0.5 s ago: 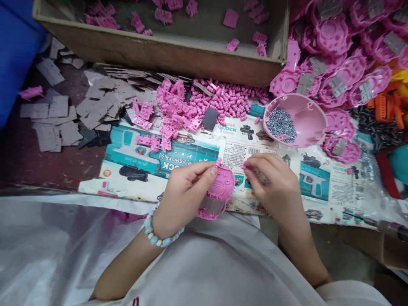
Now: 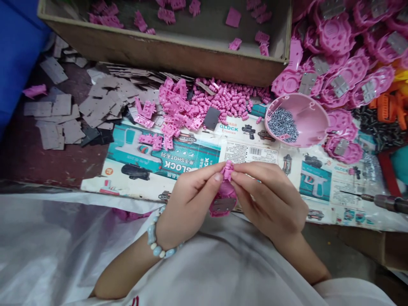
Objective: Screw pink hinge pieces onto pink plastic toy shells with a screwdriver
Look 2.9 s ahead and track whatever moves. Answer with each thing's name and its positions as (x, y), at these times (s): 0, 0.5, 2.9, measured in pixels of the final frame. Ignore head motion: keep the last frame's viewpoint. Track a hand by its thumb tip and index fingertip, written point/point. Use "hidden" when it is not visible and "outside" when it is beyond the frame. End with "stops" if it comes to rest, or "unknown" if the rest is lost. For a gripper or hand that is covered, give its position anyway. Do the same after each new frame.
pink toy shell with metal plate: (223, 196) (236, 194) (241, 177)
small pink hinge piece: (228, 171) (242, 189) (267, 178)
left hand: (226, 175)/(239, 165) (233, 193)/(250, 183) (290, 119)/(285, 125)
right hand: (236, 184)/(228, 178) (244, 194)/(245, 182) unknown

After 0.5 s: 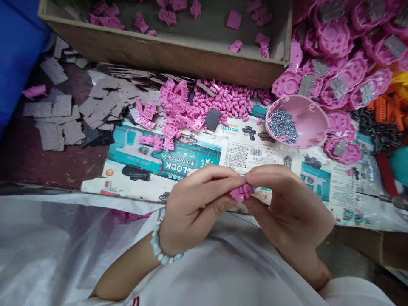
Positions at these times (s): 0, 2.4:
pink toy shell with metal plate: (238, 196) (242, 178)
small pink hinge piece: (244, 190) (267, 179)
left hand: (235, 194)/(251, 185) (290, 121)/(285, 126)

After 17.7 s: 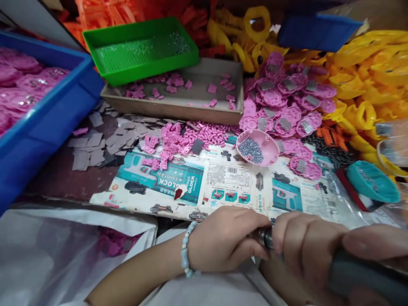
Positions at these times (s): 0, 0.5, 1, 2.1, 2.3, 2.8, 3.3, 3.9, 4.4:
pink toy shell with metal plate: hidden hidden hidden (194, 179) (204, 181) (204, 191) (178, 201) (184, 194) (196, 190)
left hand: (283, 252)/(273, 231) (272, 125)/(270, 126) (265, 117)/(275, 116) (195, 185)/(185, 181) (204, 178)/(201, 175) (204, 191)/(207, 196) (179, 196)/(183, 204) (184, 183)/(187, 190) (195, 176)/(200, 174)

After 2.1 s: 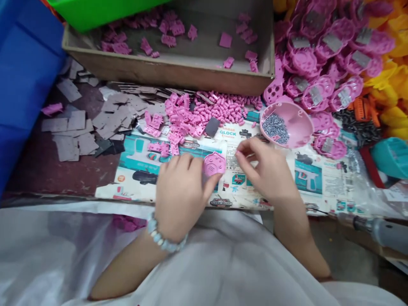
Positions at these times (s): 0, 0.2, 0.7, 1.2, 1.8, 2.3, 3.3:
pink toy shell with metal plate: (214, 165) (225, 167) (230, 179) (203, 193) (207, 184) (221, 178) (228, 181)
small pink hinge piece: hidden hidden hidden hidden (231, 165) (242, 166) (228, 170)
left hand: (217, 172)/(203, 167) (225, 163)/(221, 160) (231, 180)/(232, 184) (204, 187)/(209, 195) (207, 171)/(209, 178) (218, 163)/(221, 159) (227, 179)/(238, 170)
right hand: (237, 152)/(236, 153) (238, 164)/(236, 165) (237, 175)/(237, 178) (206, 159)/(203, 156) (236, 173)/(233, 157) (240, 167)/(240, 162) (236, 177)/(233, 172)

